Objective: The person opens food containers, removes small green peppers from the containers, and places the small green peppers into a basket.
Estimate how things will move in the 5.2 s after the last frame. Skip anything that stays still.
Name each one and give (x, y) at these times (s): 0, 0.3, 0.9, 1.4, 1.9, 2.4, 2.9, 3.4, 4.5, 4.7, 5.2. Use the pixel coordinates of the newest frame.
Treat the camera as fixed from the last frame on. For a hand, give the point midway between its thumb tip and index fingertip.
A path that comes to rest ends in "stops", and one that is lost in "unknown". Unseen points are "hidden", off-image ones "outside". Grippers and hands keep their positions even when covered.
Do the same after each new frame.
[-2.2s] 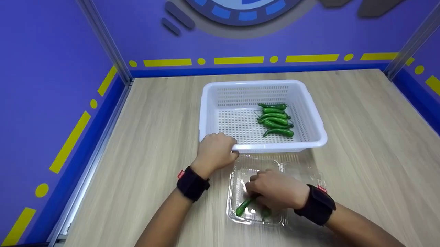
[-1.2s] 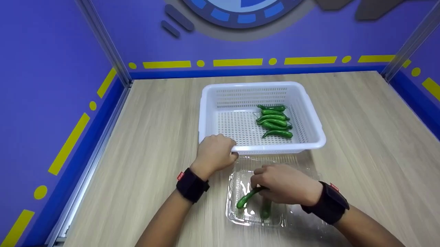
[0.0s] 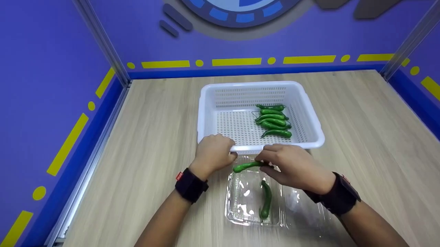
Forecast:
small green pepper: (250, 165) (254, 154) (260, 139) (265, 132) (269, 126) (271, 123) (270, 125) (276, 133) (275, 135) (275, 135) (271, 136)
right hand: (262, 169) (264, 159) (271, 145) (278, 138) (280, 134) (283, 128) (284, 128) (293, 133) (291, 132) (289, 132) (285, 134)

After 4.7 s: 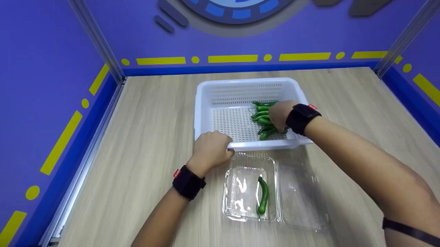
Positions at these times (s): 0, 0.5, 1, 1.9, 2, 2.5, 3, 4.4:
right hand: (285, 129) (281, 130) (275, 131) (268, 126) (269, 127) (269, 141) (270, 180) (271, 202)

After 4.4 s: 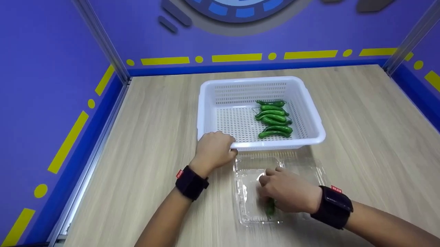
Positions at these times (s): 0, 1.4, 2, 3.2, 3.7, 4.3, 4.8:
small green pepper: (270, 202) (266, 202) (267, 198) (273, 173) (275, 151) (277, 130) (279, 123)
right hand: (274, 203) (271, 198) (271, 195) (275, 175) (275, 155) (280, 135) (279, 128)

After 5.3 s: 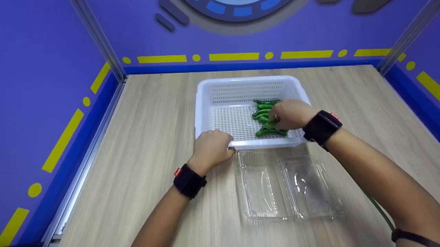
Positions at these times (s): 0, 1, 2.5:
small green pepper: (274, 123) (273, 135) (273, 136)
right hand: (280, 129) (284, 133) (278, 137)

